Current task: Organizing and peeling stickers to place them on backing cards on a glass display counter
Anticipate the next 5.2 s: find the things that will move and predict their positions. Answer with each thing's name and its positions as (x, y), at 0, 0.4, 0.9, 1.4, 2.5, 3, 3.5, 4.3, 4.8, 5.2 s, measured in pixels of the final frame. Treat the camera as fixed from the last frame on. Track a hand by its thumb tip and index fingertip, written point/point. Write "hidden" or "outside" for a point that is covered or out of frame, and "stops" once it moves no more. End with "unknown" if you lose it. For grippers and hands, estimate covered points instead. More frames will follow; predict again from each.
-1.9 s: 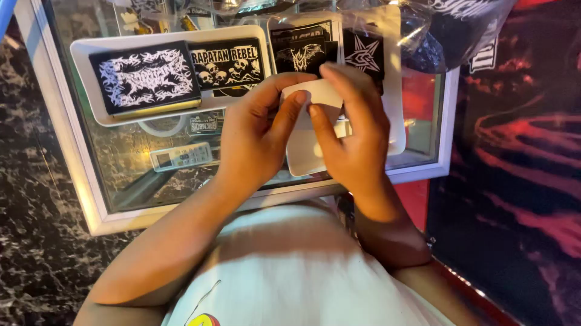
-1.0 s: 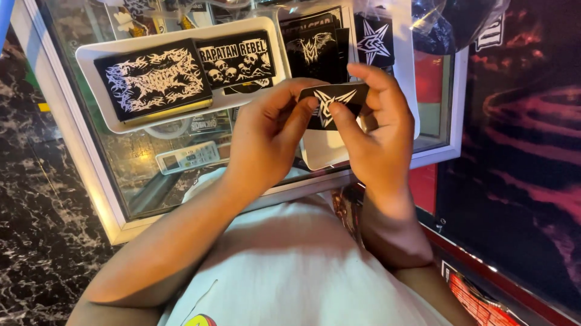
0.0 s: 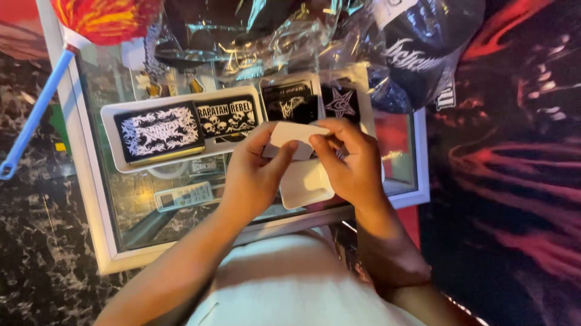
black rectangular sticker with white star: (296, 141) (284, 110) (303, 118) (299, 113) (320, 106) (308, 110) (276, 107) (292, 100) (286, 106) (303, 88)
left hand: (295, 145)/(295, 132) (276, 129)/(286, 118) (295, 130)/(300, 130) (289, 119)/(299, 108) (320, 154)/(311, 99) (298, 127)/(275, 67) (260, 106)/(271, 91) (283, 106)/(289, 97) (279, 112)/(282, 99) (278, 125)/(295, 76)
right hand: (312, 140)/(316, 125) (289, 149)/(291, 145) (321, 123)/(322, 82) (334, 107)/(329, 78) (334, 105)/(334, 82) (324, 106)/(322, 85) (339, 94)/(335, 72) (315, 103)/(311, 90) (307, 114)/(304, 104) (320, 92)/(317, 88)

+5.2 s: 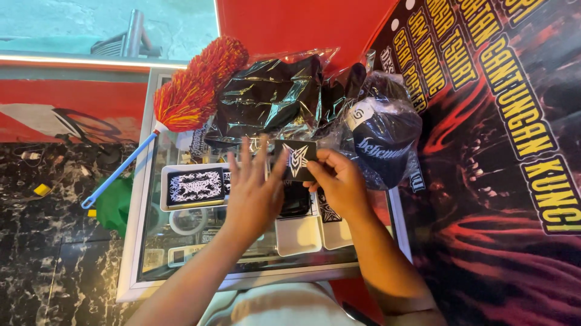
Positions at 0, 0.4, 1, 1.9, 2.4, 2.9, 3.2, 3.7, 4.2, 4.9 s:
black rectangular sticker with white star: (296, 160) (285, 170) (296, 164) (274, 156) (286, 165) (304, 168) (318, 170) (291, 181) (312, 181) (286, 180)
left hand: (277, 184)/(288, 149) (282, 173)/(283, 174) (279, 175)/(279, 153) (278, 168)/(290, 161) (291, 173)/(299, 176) (281, 181)/(288, 157) (295, 188)/(277, 156) (279, 180)/(286, 168) (264, 170)/(269, 166) (277, 189)/(278, 178)
right hand: (307, 163)/(305, 161) (316, 163)/(312, 158) (309, 162)/(307, 149) (286, 180)/(281, 163) (286, 180)/(295, 141) (319, 169)/(314, 163) (339, 169)/(331, 164) (308, 179)/(311, 157) (321, 179)/(318, 164) (296, 178)/(292, 163)

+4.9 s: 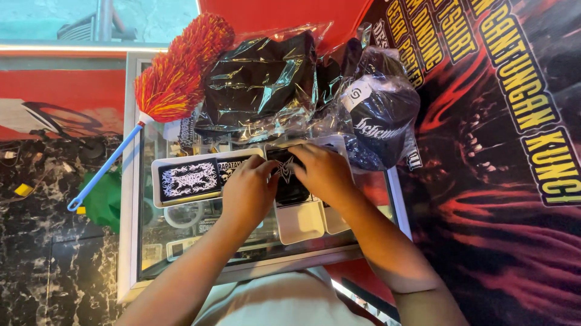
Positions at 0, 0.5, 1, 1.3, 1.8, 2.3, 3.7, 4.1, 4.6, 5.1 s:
black rectangular sticker with white star: hidden (324, 164) (319, 151) (301, 162) (291, 163) (314, 153) (299, 165) (318, 158) (321, 157) (306, 156)
left hand: (275, 178)/(276, 166) (300, 182)/(302, 171) (315, 175)/(314, 158) (285, 165)/(294, 154) (276, 160)/(286, 149) (294, 182)/(289, 142) (299, 170)/(296, 159) (311, 179)/(288, 142) (316, 187)/(310, 148) (308, 170)/(303, 141)
right hand: (294, 165)/(289, 149) (329, 178)/(320, 165) (332, 157)/(328, 149) (294, 184)/(285, 157) (304, 163)/(318, 121) (321, 150)/(314, 143) (308, 165)/(300, 152) (330, 152)/(322, 144) (328, 154)/(321, 148) (306, 180)/(298, 149)

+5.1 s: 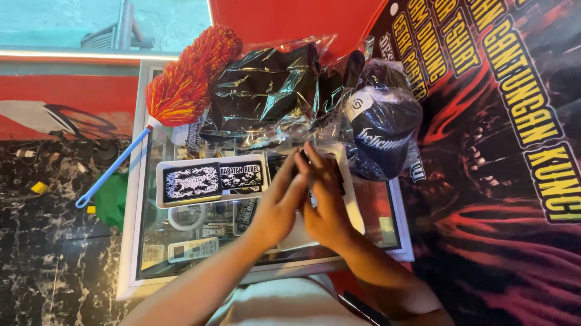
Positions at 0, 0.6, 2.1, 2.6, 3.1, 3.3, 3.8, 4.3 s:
black rectangular sticker with white star: (303, 163) (290, 169) (313, 164) (279, 165) (279, 169) (290, 175) (308, 170) (272, 164)
left hand: (304, 177)/(301, 148) (276, 167)/(284, 156) (290, 196)/(295, 153) (271, 171)/(274, 151) (284, 181)/(295, 173) (285, 177)/(293, 169) (289, 189)/(283, 149) (273, 164)/(286, 156)
right hand: (302, 187)/(295, 155) (299, 179)/(313, 141) (326, 165)/(321, 157) (288, 187)/(285, 170) (277, 194)/(274, 157) (295, 174)/(298, 145) (321, 167)/(314, 161) (280, 196)/(273, 181)

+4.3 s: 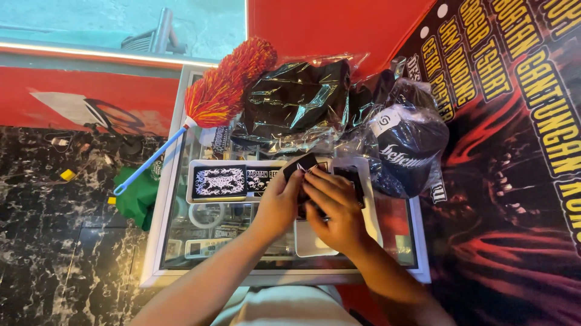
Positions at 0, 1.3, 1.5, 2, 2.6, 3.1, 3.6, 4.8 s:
black rectangular sticker with white star: (301, 170) (307, 177) (316, 179) (334, 179) (328, 185) (310, 185) (313, 186) (311, 178)
die-cut black and white star sticker: (352, 208) (352, 208) (352, 208) (352, 208) (352, 208) (352, 208) (352, 208) (337, 186)
left hand: (301, 170)/(313, 164) (313, 176)/(323, 162) (304, 173)/(315, 166) (305, 191)/(332, 182) (312, 181)/(316, 169) (299, 187)/(304, 176) (318, 192)/(316, 182) (326, 189)/(326, 187)
right hand: (307, 202)/(302, 186) (298, 209)/(294, 182) (331, 185)/(337, 159) (347, 178)/(347, 170) (344, 188)/(342, 165) (325, 185)/(319, 166) (351, 202)/(348, 185) (348, 175)/(344, 170)

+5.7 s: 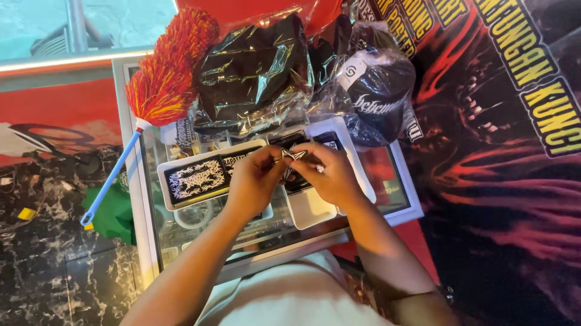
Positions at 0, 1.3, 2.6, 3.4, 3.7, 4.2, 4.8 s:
die-cut black and white star sticker: (292, 160) (327, 135) (323, 154) (316, 155) (301, 156) (315, 163) (313, 171)
left hand: (288, 163)/(286, 162) (308, 163)/(310, 142) (304, 169)/(320, 158) (309, 164)/(298, 150) (303, 163)/(306, 159) (319, 177)/(312, 164) (305, 171)/(307, 180)
right hand: (292, 165)/(293, 149) (330, 134)/(331, 129) (329, 156)/(326, 146) (326, 155)/(327, 153) (309, 168)/(307, 165) (320, 173)/(323, 171) (327, 175)/(320, 173)

